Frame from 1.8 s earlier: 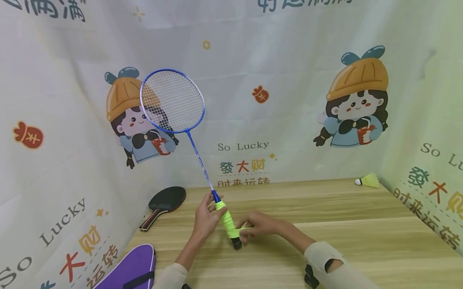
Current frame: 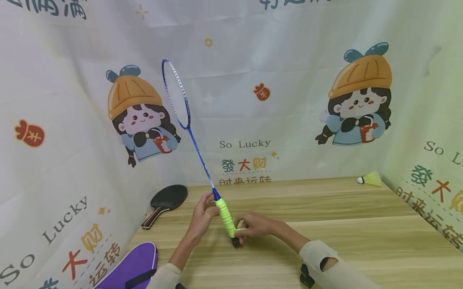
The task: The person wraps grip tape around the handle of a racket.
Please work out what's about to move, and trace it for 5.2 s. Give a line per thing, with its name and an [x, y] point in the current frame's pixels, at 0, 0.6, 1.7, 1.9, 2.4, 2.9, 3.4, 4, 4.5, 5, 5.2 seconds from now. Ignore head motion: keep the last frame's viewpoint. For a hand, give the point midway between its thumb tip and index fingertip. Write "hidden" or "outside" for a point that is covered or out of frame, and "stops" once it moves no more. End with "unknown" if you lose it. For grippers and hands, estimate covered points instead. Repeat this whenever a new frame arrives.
blue badminton racket with neon green grip tape: [193, 140] [193, 138] [188, 143] [187, 142] [188, 143] [185, 145] [194, 138] [188, 141] [193, 139] stops

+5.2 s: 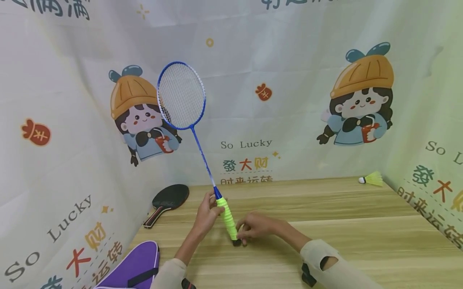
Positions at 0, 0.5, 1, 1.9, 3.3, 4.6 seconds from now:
blue badminton racket with neon green grip tape: [197, 140] [195, 141] [188, 142] [178, 150] [175, 156] [207, 183]
left hand: [217, 194] [218, 195] [215, 196] [213, 196] [216, 197] [164, 168]
right hand: [231, 229] [231, 230] [230, 231] [230, 233] [238, 229] [297, 221]

